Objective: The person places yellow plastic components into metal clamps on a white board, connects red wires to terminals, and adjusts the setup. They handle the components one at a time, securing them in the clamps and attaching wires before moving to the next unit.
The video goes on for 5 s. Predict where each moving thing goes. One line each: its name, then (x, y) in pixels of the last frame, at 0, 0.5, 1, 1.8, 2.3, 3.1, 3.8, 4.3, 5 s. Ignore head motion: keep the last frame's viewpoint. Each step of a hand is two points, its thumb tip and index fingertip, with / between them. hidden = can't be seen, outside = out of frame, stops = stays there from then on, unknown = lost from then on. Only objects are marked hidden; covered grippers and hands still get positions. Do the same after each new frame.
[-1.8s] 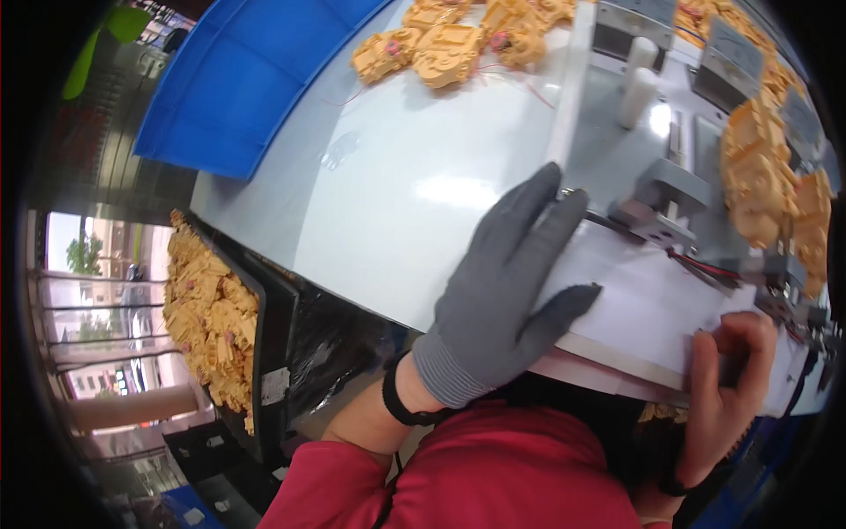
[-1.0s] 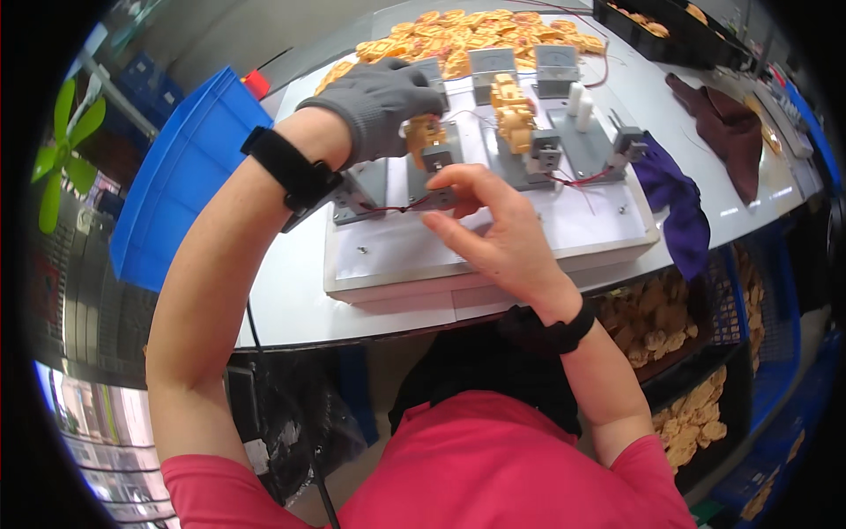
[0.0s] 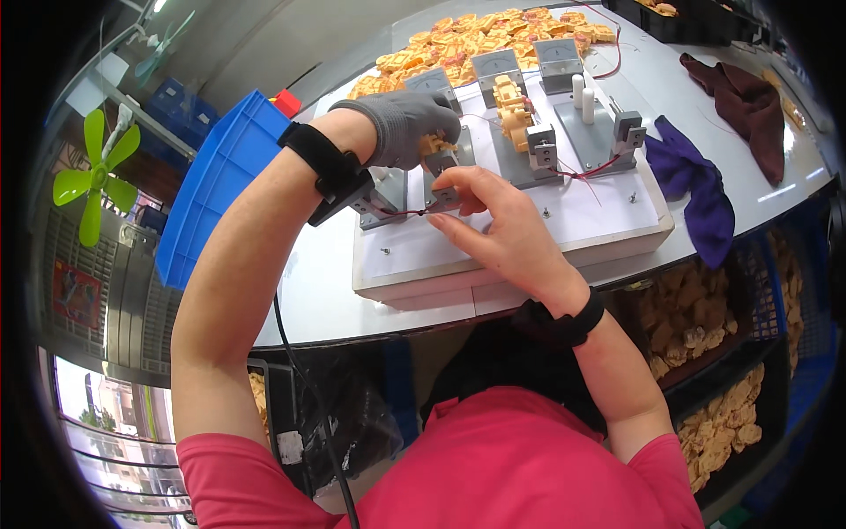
yellow plastic gearbox component: (432, 140) (345, 65) (583, 357) hidden hidden hidden hidden hidden hidden
gray metal clamp slider: (444, 198) (423, 197) (505, 174) stops
left hand: (414, 156)/(447, 136) (299, 84)/(338, 35) (526, 403)/(581, 323) (341, 286)/(328, 257) (395, 296)/(378, 268) (395, 291)/(377, 264) (381, 293)/(368, 268) (370, 289)/(362, 263) (378, 292)/(369, 267)
right hand: (438, 220)/(441, 186) (418, 228)/(426, 182) (585, 374)/(597, 332) (635, 308)/(633, 294) (590, 215)/(587, 212) (607, 221)/(600, 209) (570, 225)/(570, 214) (553, 220)/(560, 211) (573, 221)/(572, 211)

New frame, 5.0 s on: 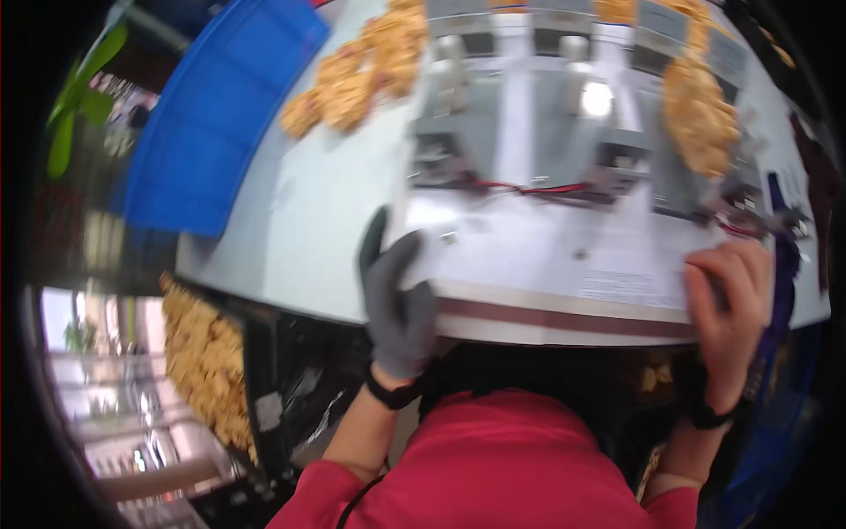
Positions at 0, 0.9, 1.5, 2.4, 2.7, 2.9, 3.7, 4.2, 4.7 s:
left hand: (418, 285)/(406, 238) (429, 289)/(413, 237) (437, 286)/(420, 236) stops

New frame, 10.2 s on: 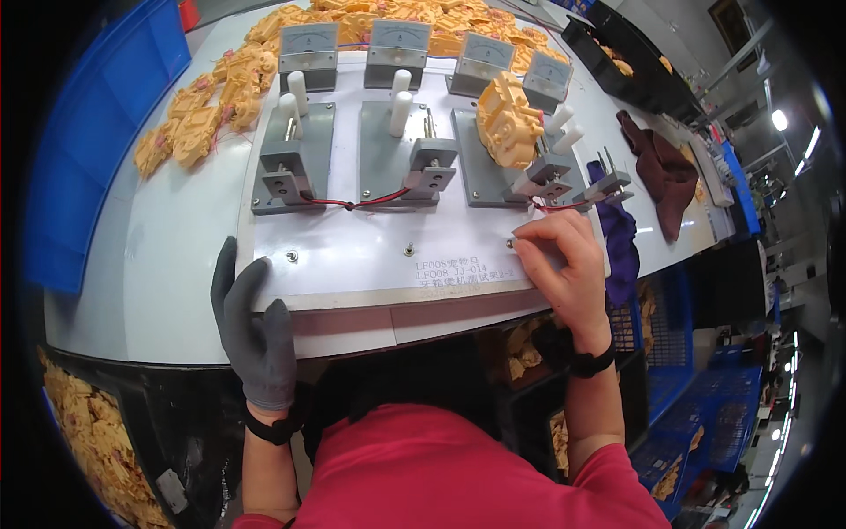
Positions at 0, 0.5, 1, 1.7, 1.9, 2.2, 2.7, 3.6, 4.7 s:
left hand: (273, 304)/(258, 263) (273, 318)/(239, 264) (279, 321)/(249, 281) (328, 314)/(293, 261) (327, 311)/(292, 260) (327, 308)/(290, 257) (328, 306)/(291, 254) stops
right hand: (521, 245)/(527, 238) (502, 247)/(515, 248) (530, 252)/(532, 245) unknown

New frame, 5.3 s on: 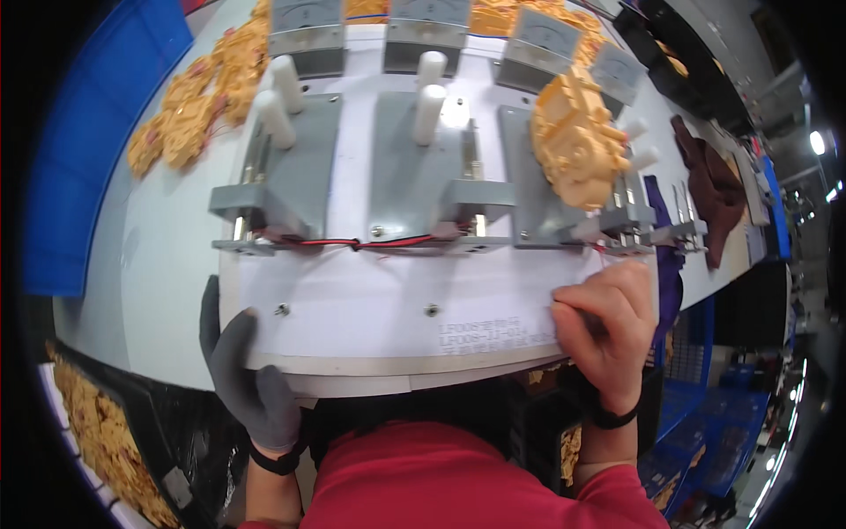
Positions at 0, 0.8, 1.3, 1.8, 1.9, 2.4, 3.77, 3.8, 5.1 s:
yellow plastic gearbox component: (578, 139) (578, 139) (578, 139) (555, 147) (547, 145) (643, 406) hidden hidden hidden
yellow plastic gearbox component: (186, 134) (186, 134) hidden hidden hidden hidden (204, 132) (204, 138) (117, 272)
gray metal clamp slider: (245, 245) (245, 245) (245, 245) (245, 245) (245, 245) (245, 245) (245, 245) (245, 245) (301, 216)
gray metal clamp slider: (631, 243) (631, 243) (606, 239) (612, 269) (602, 267) hidden (638, 256) stops
left hand: (264, 369)/(241, 317) (262, 366)/(239, 313) (241, 385)/(170, 225) (533, 150)/(565, 143) (529, 138)/(569, 140) (565, 477)/(721, 362) (207, 169)/(200, 121) (204, 176)/(200, 129) (82, 296)/(120, 263)
right hand: (556, 307)/(568, 299) (561, 307)/(579, 301) (589, 270)/(620, 222) (587, 290)/(608, 257) (581, 288)/(603, 256) (579, 418)/(715, 351) (555, 412)/(554, 385) (551, 422)/(549, 393) (296, 292)/(288, 205)

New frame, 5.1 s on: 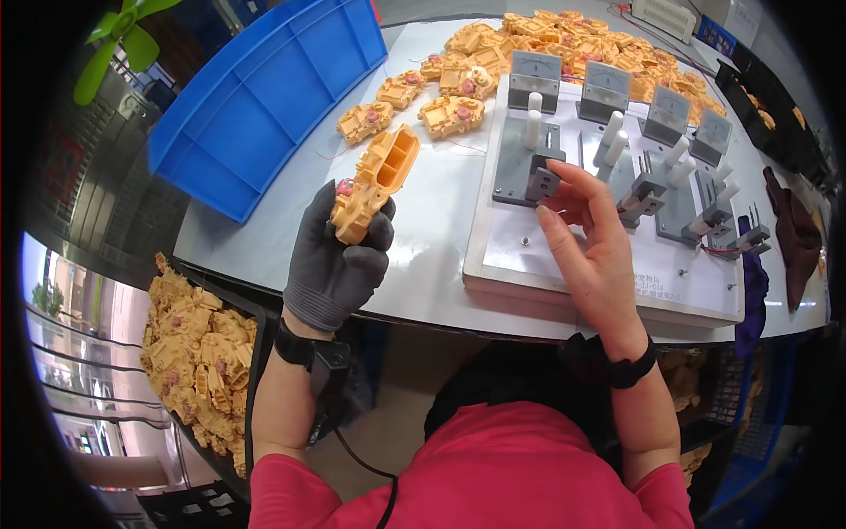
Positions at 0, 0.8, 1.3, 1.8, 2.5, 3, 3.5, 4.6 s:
yellow plastic gearbox component: (374, 183) (423, 137) (473, 108) (527, 95) (539, 102) (535, 118) stops
yellow plastic gearbox component: (452, 116) (452, 116) (452, 116) (452, 116) (452, 116) (452, 116) (451, 139) (389, 125)
gray metal clamp slider: (542, 184) (538, 206) (539, 205) (533, 201) (536, 200) (547, 185) stops
left hand: (326, 186)/(383, 176) (381, 129)/(424, 132) (455, 81)/(452, 80) (541, 100)/(507, 61) (556, 119)/(524, 71) (453, 85)/(436, 75) (445, 164)/(437, 133) (377, 167)/(397, 137)
right hand: (543, 218)/(553, 168) (534, 238)/(542, 195) (532, 239)/(538, 193) (532, 240)/(537, 195) (532, 241)/(539, 194) (545, 230)/(553, 212) (528, 244)/(536, 237) (636, 220)/(646, 190)

